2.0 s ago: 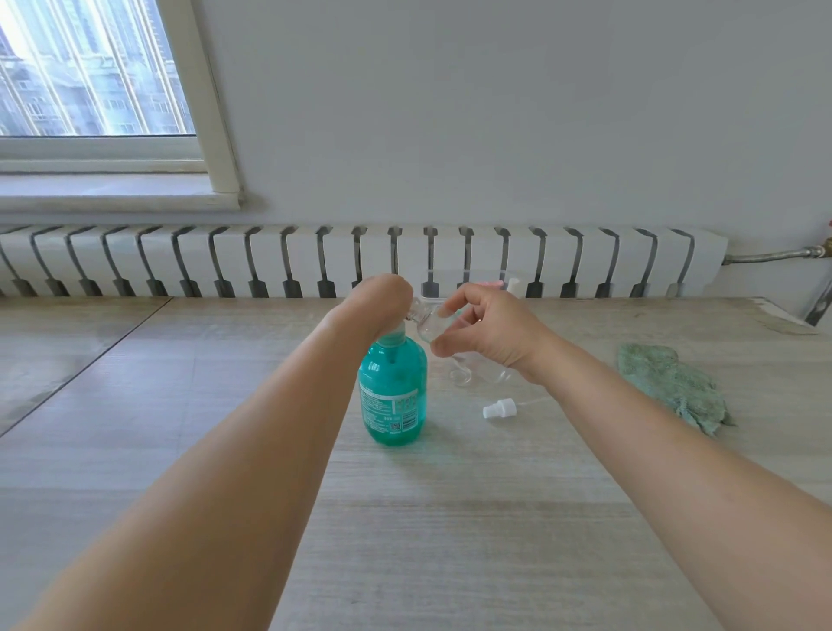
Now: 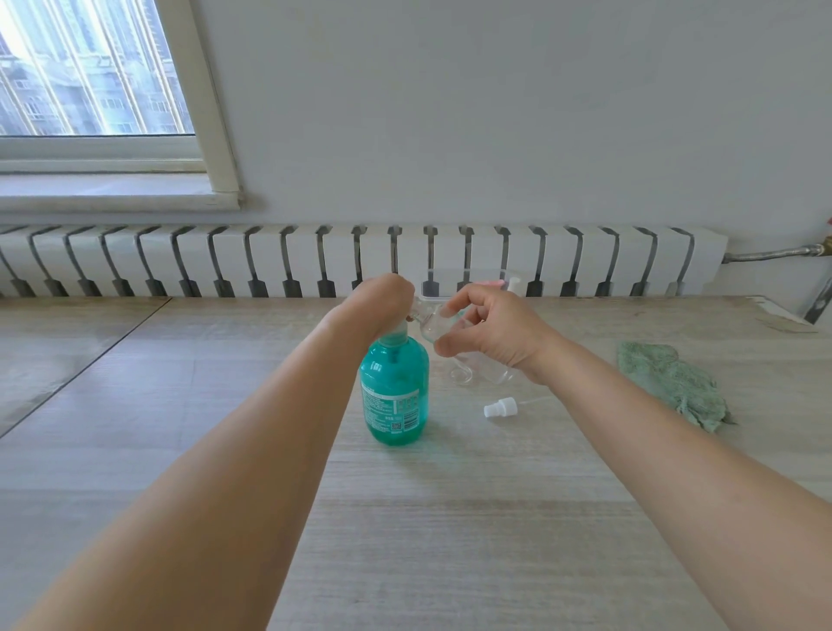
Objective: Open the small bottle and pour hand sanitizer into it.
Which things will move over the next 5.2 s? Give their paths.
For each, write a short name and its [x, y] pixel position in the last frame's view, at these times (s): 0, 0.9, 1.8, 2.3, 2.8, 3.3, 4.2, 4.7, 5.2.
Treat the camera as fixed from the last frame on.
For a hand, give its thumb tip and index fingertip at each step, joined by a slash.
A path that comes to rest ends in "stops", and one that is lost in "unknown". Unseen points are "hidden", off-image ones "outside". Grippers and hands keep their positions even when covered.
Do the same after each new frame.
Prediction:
left hand: [400, 286]/[398, 301] [401, 280]/[402, 302] [400, 306]/[395, 297] [400, 299]/[396, 291] [403, 288]/[399, 295] [402, 279]/[393, 296] [401, 293]/[394, 295] [413, 270]/[406, 286] [404, 291]/[395, 297]

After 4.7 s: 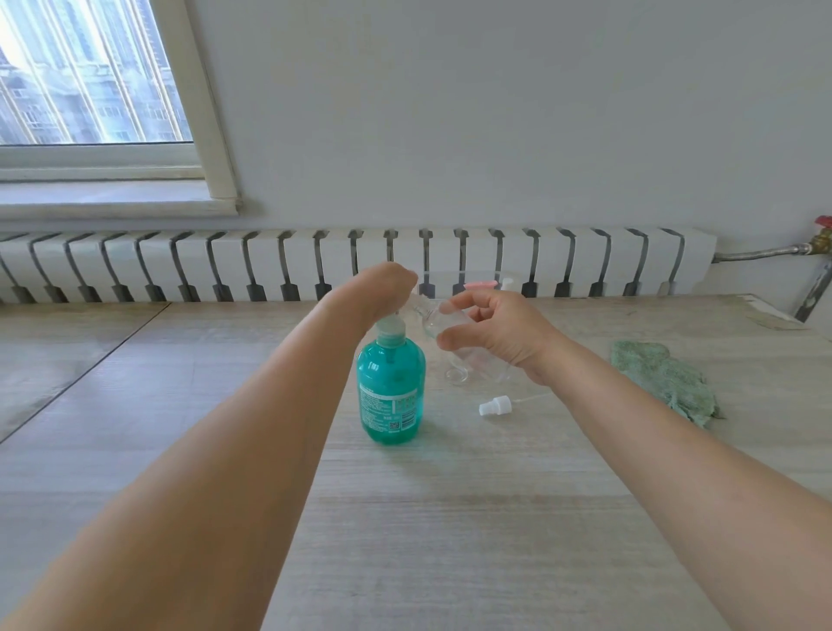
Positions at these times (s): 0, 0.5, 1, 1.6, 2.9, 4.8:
left hand: [407, 272]/[401, 287] [399, 292]/[390, 299] [395, 315]/[389, 306] [390, 314]/[386, 300] [404, 284]/[403, 299] [405, 314]/[401, 297]
right hand: [429, 341]/[434, 309] [419, 344]/[422, 313] [423, 347]/[424, 314] [421, 346]/[423, 313] [421, 339]/[423, 311] [425, 363]/[433, 327]

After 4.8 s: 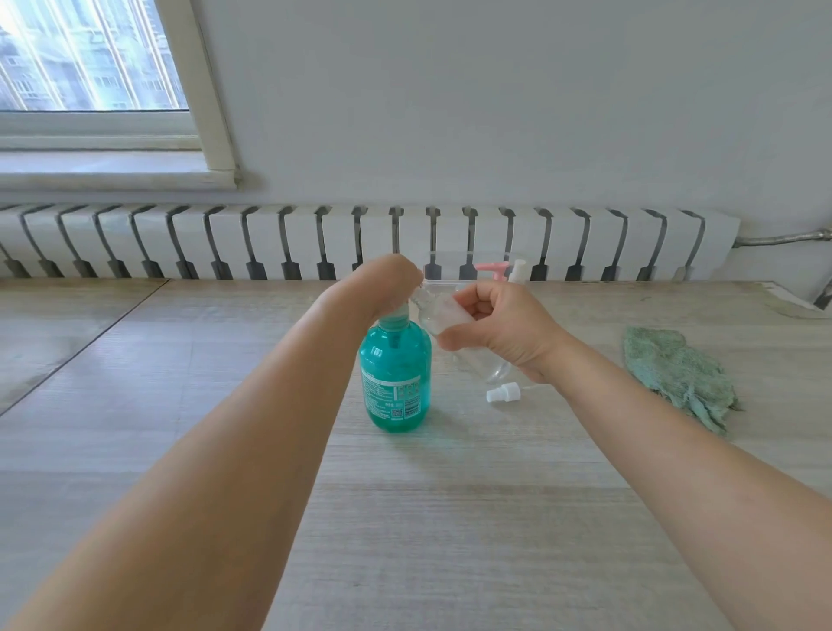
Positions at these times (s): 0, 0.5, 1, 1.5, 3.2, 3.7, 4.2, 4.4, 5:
clear plastic spray bottle: [464, 334] [465, 328] [466, 324] [463, 332] [465, 330] [466, 325] [464, 336] [467, 334] [525, 340]
left hand: [412, 295]/[408, 277] [415, 267]/[410, 278] [417, 258]/[411, 275] [411, 274]/[405, 282] unknown
right hand: [433, 348]/[442, 310] [434, 327]/[434, 295] [435, 322]/[433, 290] [435, 330]/[431, 303] [436, 331]/[434, 296] [435, 324]/[434, 287] [434, 337]/[432, 301] [444, 329]/[441, 303] [511, 334]/[510, 300]

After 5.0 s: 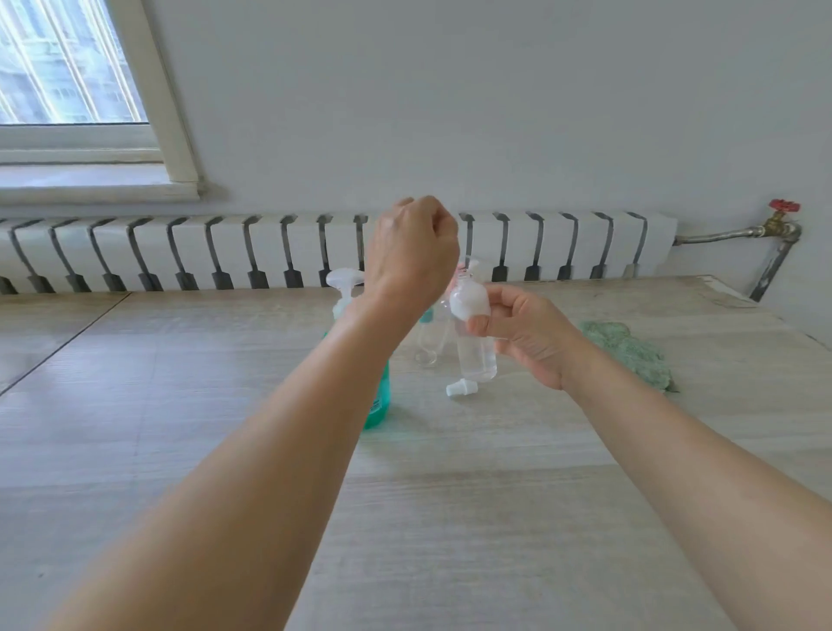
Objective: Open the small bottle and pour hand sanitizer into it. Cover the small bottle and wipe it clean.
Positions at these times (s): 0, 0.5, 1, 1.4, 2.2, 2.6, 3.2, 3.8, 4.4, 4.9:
clear plastic spray bottle: [474, 333] [532, 352] [551, 359] [564, 357] [515, 354] [517, 353] [516, 353] [519, 353] [518, 355] [518, 362]
white spray cap with tube: [463, 388] hidden hidden hidden [503, 285] [511, 283] [512, 285] stops
left hand: [433, 211]/[443, 225] [478, 391]/[465, 367] [450, 347]/[456, 330] [433, 333]/[449, 301] [506, 302]/[506, 289] [514, 289]/[519, 278] [510, 291]/[524, 281] [512, 289]/[522, 276] [518, 290]/[524, 284] [520, 301]/[526, 303]
right hand: [461, 328]/[460, 297] [515, 347]/[527, 319] [526, 358]/[534, 323] [539, 360]/[550, 322] [493, 353]/[509, 321] [497, 349]/[512, 321] [498, 345]/[511, 321] [500, 343]/[513, 320] [501, 346]/[510, 324] [508, 354]/[509, 331]

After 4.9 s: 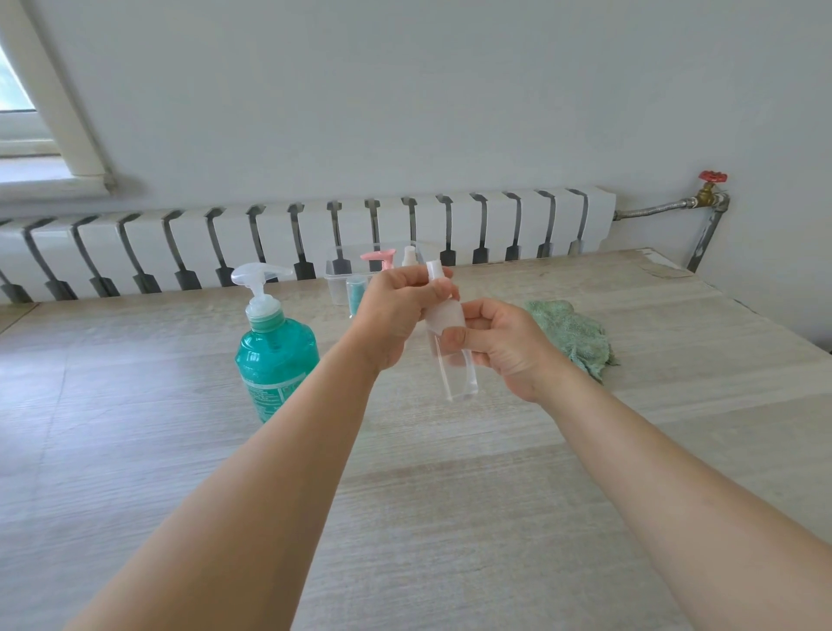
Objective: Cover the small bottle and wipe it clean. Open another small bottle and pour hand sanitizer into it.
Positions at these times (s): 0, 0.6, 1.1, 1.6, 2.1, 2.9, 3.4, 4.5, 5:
clear plastic spray bottle: [451, 350] [468, 332] [453, 331] [461, 335] [451, 307] [437, 310] [479, 311] [477, 300] [477, 300]
white spray cap with tube: [437, 276] [461, 273] [449, 273] [461, 264] [437, 237] [428, 252] [483, 263] stops
green cloth: [571, 336] [571, 336] [508, 343] [471, 318] [468, 302] [496, 325] [586, 353] stops
left hand: [450, 286]/[456, 288] [489, 355]/[482, 324] [476, 345]/[458, 322] [472, 366]/[485, 341] [469, 335]/[471, 312] [459, 324]/[440, 295] [486, 327]/[482, 296] [389, 272]/[367, 262] [371, 294]/[361, 284]
right hand: [438, 343]/[443, 318] [475, 290]/[468, 303] [497, 298]/[510, 312] [447, 303]/[444, 292] [459, 277]/[447, 275] [490, 302]/[496, 315] [464, 309]/[472, 294] [478, 314]/[484, 298] [427, 329]/[422, 321]

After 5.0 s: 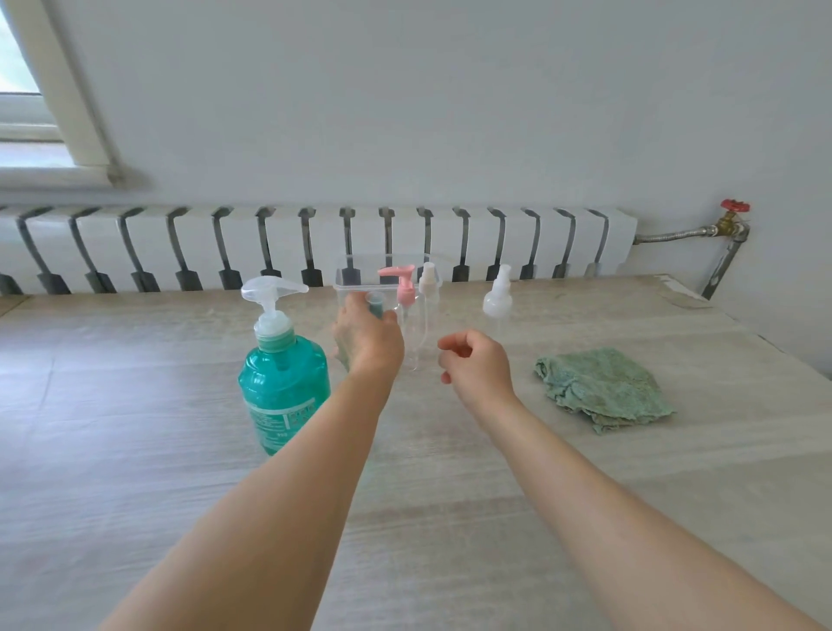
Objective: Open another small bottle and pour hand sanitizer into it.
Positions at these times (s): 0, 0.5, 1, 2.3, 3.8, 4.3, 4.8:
small clear plastic bottle: hidden [419, 389] [449, 391] [484, 386] [515, 373] [428, 369] [364, 320]
teal spray cap with tube: [376, 307] [391, 341] [419, 356] [449, 357] [446, 381] [433, 389] [416, 401]
left hand: [385, 310]/[375, 300] [399, 318]/[386, 302] [441, 328]/[408, 326] [468, 335]/[443, 319] [440, 377]/[421, 361] [387, 299]/[392, 315] [262, 247]/[287, 269]
right hand: [443, 351]/[439, 343] [396, 372]/[401, 353] [419, 386]/[432, 363] [451, 391]/[464, 350] [492, 366]/[510, 339] [396, 349]/[416, 332] [331, 330]/[350, 290]

